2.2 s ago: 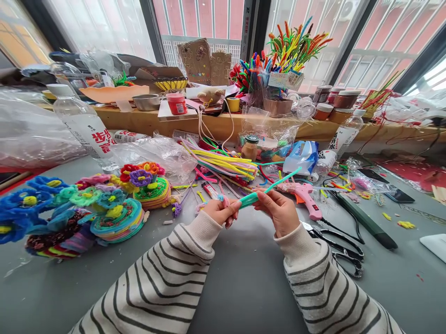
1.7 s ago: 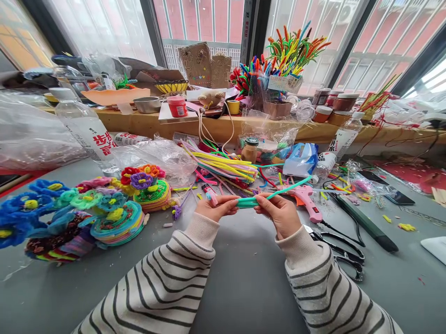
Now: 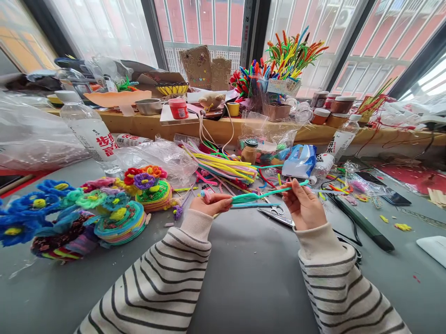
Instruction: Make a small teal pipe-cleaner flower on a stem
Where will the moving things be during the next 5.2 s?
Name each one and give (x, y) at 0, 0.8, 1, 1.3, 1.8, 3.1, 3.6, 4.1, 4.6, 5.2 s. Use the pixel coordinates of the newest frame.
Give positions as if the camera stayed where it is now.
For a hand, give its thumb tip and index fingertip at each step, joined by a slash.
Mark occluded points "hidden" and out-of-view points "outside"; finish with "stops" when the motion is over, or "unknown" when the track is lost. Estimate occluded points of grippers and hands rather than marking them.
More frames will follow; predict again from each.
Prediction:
teal pipe-cleaner bundle with stem: (259, 197) (249, 177) (250, 179) (250, 179) (245, 170) (255, 180) (254, 183) (257, 185) stops
large black scissors: (307, 232) (321, 240) (319, 249) (325, 262) (299, 247) (254, 232) stops
left hand: (235, 200)/(232, 197) (226, 192)/(222, 187) (226, 191)/(221, 188) (226, 191)/(221, 189) (222, 189)/(217, 185) (229, 191)/(222, 190) (231, 193)/(225, 193) stops
right hand: (295, 181)/(291, 184) (348, 261)/(334, 251) (346, 269)/(337, 264) (327, 276)/(344, 283) (339, 304)/(292, 263) (271, 262)/(250, 253) (260, 256)/(256, 259) (266, 258)/(257, 257) (257, 260)/(257, 256) (255, 261)/(255, 255)

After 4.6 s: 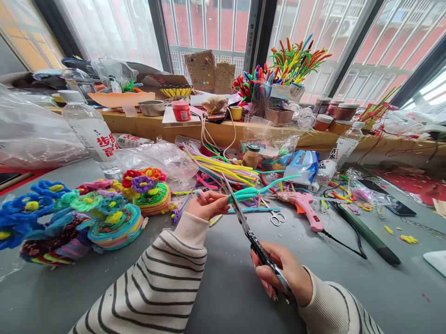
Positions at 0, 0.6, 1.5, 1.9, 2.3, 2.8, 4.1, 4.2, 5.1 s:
teal pipe-cleaner bundle with stem: (260, 191) (259, 194) (243, 194) (241, 195) (241, 196) (240, 195) (248, 216) stops
large black scissors: (254, 243) (254, 240) (254, 240) (253, 239) (255, 237) (257, 238) (266, 240) (264, 241) (333, 284)
left hand: (233, 200)/(227, 199) (233, 201)/(227, 200) (234, 204)/(230, 205) (235, 204)/(230, 203) (234, 201)/(229, 200) (233, 204)/(228, 203) (220, 191)/(216, 191) (217, 190)/(215, 191) (218, 195)/(215, 197)
right hand: (258, 272)/(257, 267) (256, 274)/(256, 265) (268, 275)/(260, 263) (255, 270)/(258, 265) (264, 264)/(260, 261) (282, 275)/(264, 265) (319, 302)/(265, 263) (322, 305)/(264, 265) (355, 316)/(344, 296)

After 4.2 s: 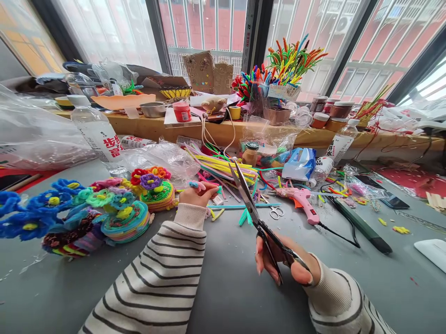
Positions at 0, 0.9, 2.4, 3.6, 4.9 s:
teal pipe-cleaner bundle with stem: (246, 211) (246, 211) (249, 206) (252, 202) (249, 206)
large black scissors: (262, 228) (327, 269) (331, 256) stops
small teal pipe-cleaner offcut: (220, 190) (221, 197) hidden (204, 199) (204, 199)
left hand: (218, 187)/(216, 188) (220, 192)/(216, 194) (229, 200)/(238, 189) (261, 207)/(256, 215) (260, 208)/(255, 211)
right hand: (313, 281)/(263, 253) (347, 298)/(338, 282) (252, 212)/(254, 217) (254, 200)/(259, 210) (254, 197)/(254, 194)

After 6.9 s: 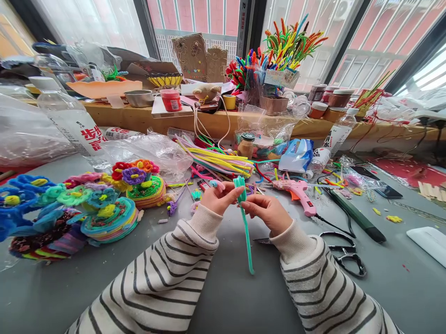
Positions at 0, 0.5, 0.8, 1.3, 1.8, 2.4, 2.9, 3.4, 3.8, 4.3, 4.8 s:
teal pipe-cleaner bundle with stem: (242, 199) (244, 198) (246, 197) (260, 189) (244, 205) (247, 200) (243, 205) (243, 203) (248, 199) (252, 198) (247, 200)
left hand: (246, 190)/(244, 193) (244, 190)/(237, 190) (242, 188)/(234, 193) (246, 194)/(246, 198) (244, 192)/(239, 192) (237, 185)/(233, 189) (243, 196)/(237, 196) (242, 195)/(237, 190) (241, 194)/(233, 186) (250, 208)/(241, 197) (239, 193)/(231, 179)
right hand: (242, 205)/(242, 210) (241, 202)/(241, 209) (244, 198)/(245, 205) (260, 188)/(259, 194) (242, 209)/(245, 214) (247, 199)/(250, 207) (240, 208)/(246, 216) (243, 202)/(248, 211) (249, 196)/(251, 204) (254, 193)/(255, 201) (247, 198)/(250, 206)

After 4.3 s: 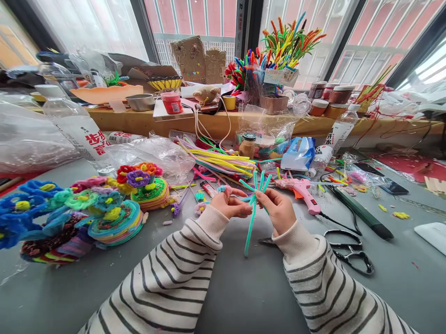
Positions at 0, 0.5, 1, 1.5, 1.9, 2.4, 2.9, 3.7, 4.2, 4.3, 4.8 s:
teal pipe-cleaner bundle with stem: (255, 198) (251, 200) (246, 204) (252, 197) (248, 199) (248, 202) (247, 202) (253, 206) (245, 197) (245, 197) (242, 194)
left hand: (254, 208)/(245, 197) (242, 193)/(234, 179) (243, 189)/(235, 176) (245, 191)/(228, 174) (249, 204)/(240, 182) (254, 202)/(239, 184) (253, 201)/(242, 187) (259, 206)/(253, 203) (247, 194)/(243, 192) (246, 194)/(242, 192) (243, 188)/(236, 187)
right hand: (257, 192)/(258, 201) (250, 198)/(253, 205) (245, 206)/(251, 212) (251, 195)/(254, 202) (251, 195)/(249, 203) (254, 194)/(257, 198) (261, 190)/(259, 189) (257, 191)/(258, 194) (258, 191)/(254, 192) (259, 191)/(255, 190) (254, 195)/(255, 195)

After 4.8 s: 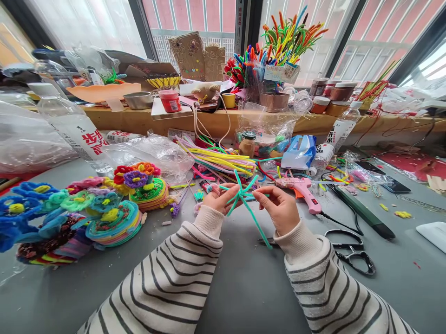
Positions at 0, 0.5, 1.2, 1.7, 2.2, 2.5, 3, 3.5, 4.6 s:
left hand: (242, 188)/(236, 187) (243, 192)/(232, 187) (244, 195)/(232, 190) (243, 196)/(231, 190) (240, 196)/(232, 192) (240, 195)/(231, 191) (242, 196)/(230, 189) (245, 197)/(228, 193) (245, 199)/(229, 197)
right hand: (254, 195)/(255, 195) (259, 193)/(254, 189) (253, 198)/(254, 193) (253, 199)/(249, 194) (252, 204)/(241, 200) (252, 203)/(243, 199) (252, 202)/(245, 198) (251, 198)/(253, 204) (255, 202)/(247, 201)

